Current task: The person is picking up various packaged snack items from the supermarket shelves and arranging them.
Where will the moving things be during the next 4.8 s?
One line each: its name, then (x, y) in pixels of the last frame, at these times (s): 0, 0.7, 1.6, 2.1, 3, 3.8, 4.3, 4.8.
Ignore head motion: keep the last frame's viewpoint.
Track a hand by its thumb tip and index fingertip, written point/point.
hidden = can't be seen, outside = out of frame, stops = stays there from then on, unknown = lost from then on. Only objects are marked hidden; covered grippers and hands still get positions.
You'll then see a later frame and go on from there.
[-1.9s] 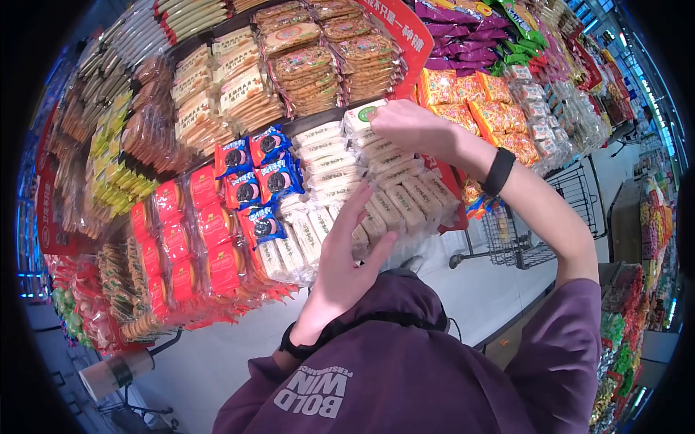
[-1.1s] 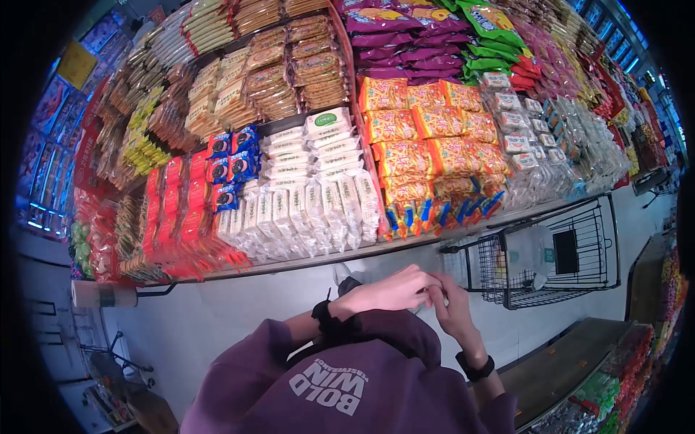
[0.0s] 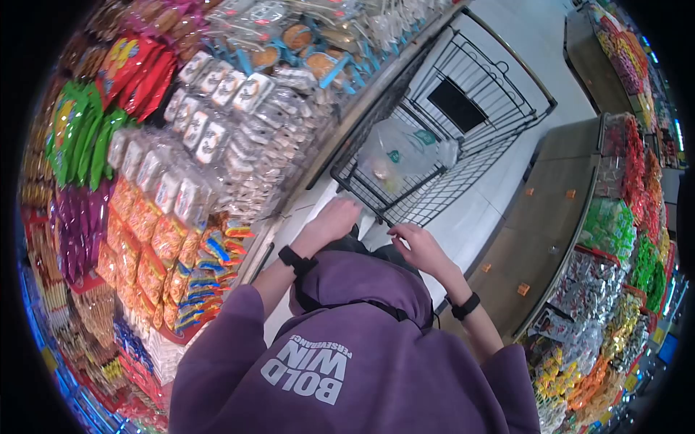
round seaweed cracker pack in clear wrapper: (382, 169) (384, 170) (421, 147) (411, 177) (199, 352) (183, 312) (185, 358) (197, 413)
left hand: (350, 215)/(353, 210) (389, 167)/(387, 170) (385, 153)/(385, 162) (415, 188)/(400, 167) (186, 379)/(177, 379) (173, 341)/(152, 320) (182, 391)/(162, 374) outside/(189, 430)
right hand: (397, 239)/(393, 232) (383, 165)/(384, 160) (438, 152)/(436, 142) (450, 180)/(445, 169) (203, 367)/(183, 373) (183, 303)/(151, 307) (191, 370)/(169, 354) (204, 421)/(186, 416)

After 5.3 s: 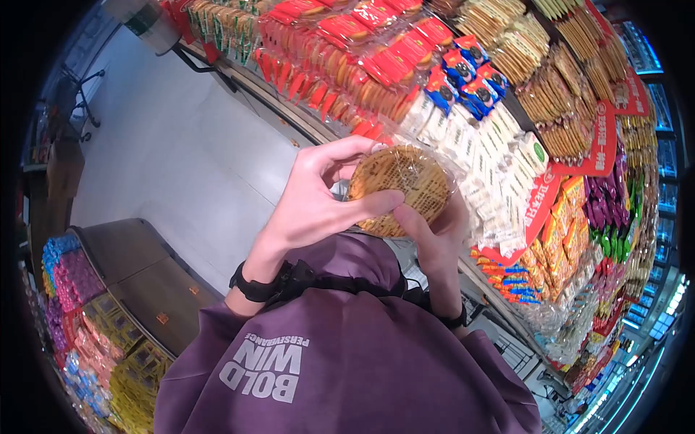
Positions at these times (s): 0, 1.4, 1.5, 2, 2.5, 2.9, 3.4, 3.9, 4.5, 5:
round seaweed cracker pack in clear wrapper: (400, 191) outside outside outside outside outside outside stops
left hand: (394, 201)/(390, 157) outside outside outside outside outside outside outside outside outside
right hand: (392, 211)/(413, 166) outside outside outside outside outside outside outside outside outside

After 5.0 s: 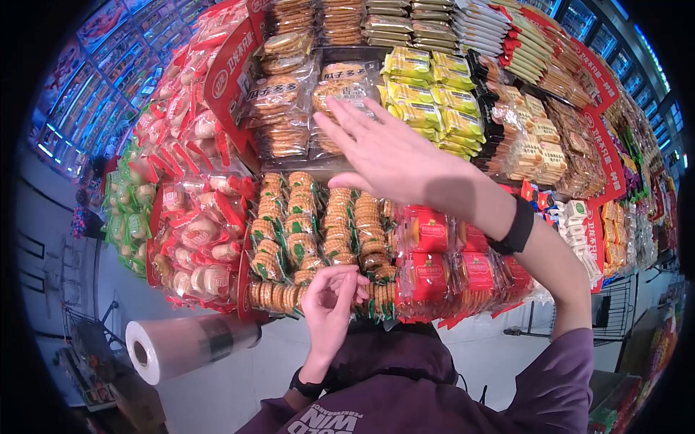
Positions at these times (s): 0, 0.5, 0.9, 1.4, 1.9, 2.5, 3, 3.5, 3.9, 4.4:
left hand: (352, 277)/(353, 270) (497, 345)/(500, 332) (543, 362)/(550, 357) (502, 333)/(501, 333) (464, 340)/(463, 341) (589, 314)/(587, 313) (589, 313)/(587, 312) (594, 318)/(593, 318) (591, 316)/(591, 316) (602, 319)/(601, 312)
right hand: (331, 179)/(322, 112) (486, 362)/(495, 321) (548, 365)/(558, 346) (553, 375)/(556, 366) (577, 353)/(579, 343) (600, 341)/(600, 335) (594, 323)/(595, 312) (569, 299)/(567, 300) (564, 306)/(561, 305) (593, 312)/(590, 311)

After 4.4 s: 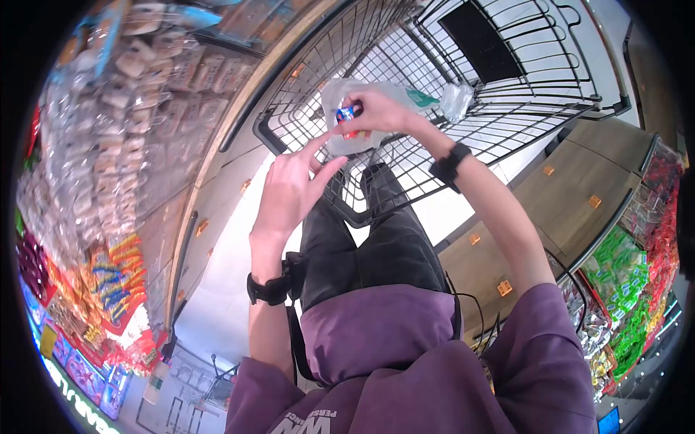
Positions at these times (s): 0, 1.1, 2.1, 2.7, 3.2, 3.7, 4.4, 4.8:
red and blue Oreo packet: (349, 116) (187, 404) (148, 388) (98, 351) (98, 354) (108, 352) (104, 335) (106, 336)
left hand: (339, 164)/(324, 139) (154, 399)/(160, 373) (141, 383)/(140, 378) (95, 355)/(95, 347) (99, 354)/(98, 351) (109, 352)/(107, 349) (115, 348)/(106, 346) (117, 345)/(111, 340)
right hand: (336, 130)/(343, 118) (183, 416)/(191, 403) (136, 390)/(144, 386) (87, 345)/(99, 347) (85, 349)/(94, 348) (100, 347)/(107, 349) (104, 328)/(104, 326) (111, 338)/(103, 333)

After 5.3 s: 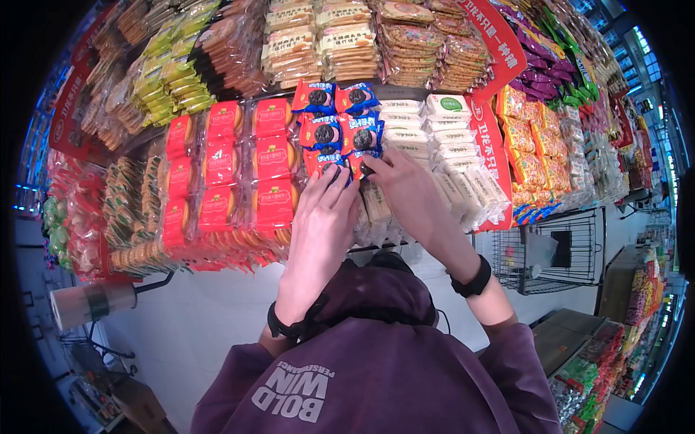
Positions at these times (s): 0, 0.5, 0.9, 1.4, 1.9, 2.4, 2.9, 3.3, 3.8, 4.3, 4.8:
left hand: (353, 203)/(353, 183) (370, 214)/(364, 192) (360, 216)/(354, 195) (356, 213)/(350, 191) (356, 207)/(345, 186) (368, 220)/(369, 196) (361, 223)/(350, 196) (358, 218)/(349, 192) (362, 213)/(351, 183) (370, 201)/(350, 165) (363, 206)/(351, 175)
right hand: (376, 180)/(369, 161) (368, 135)/(359, 114) (362, 136)/(348, 118) (388, 174)/(376, 144) (382, 185)/(365, 165) (320, 103)/(317, 81) (314, 103)/(303, 86) (362, 107)/(354, 79) (357, 113)/(344, 86) (308, 114)/(295, 90) (341, 115)/(328, 89)

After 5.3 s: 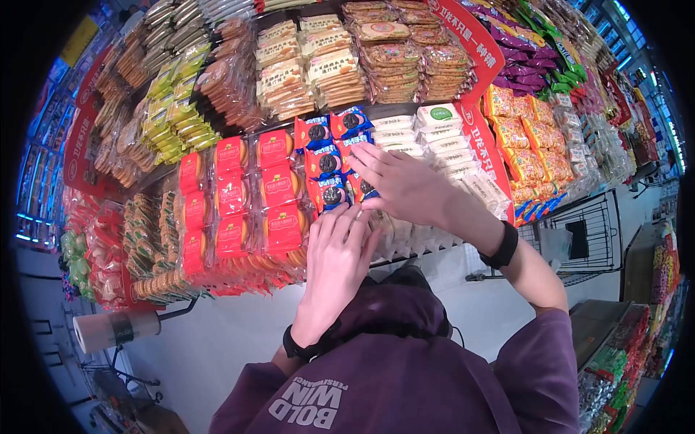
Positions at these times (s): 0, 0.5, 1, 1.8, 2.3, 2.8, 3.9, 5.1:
left hand: (370, 233)/(366, 210) (414, 277)/(418, 268) (470, 310)/(480, 301) (494, 295)/(499, 290) (546, 262)/(544, 259) (556, 257)/(549, 260) (569, 239)/(568, 241) (566, 244)/(565, 242)
right hand: (366, 205)/(353, 159) (405, 249)/(388, 221) (499, 324)/(500, 322) (533, 318)/(536, 307) (551, 287)/(552, 276) (573, 267)/(570, 265) (535, 246)/(533, 243) (545, 254)/(542, 250)

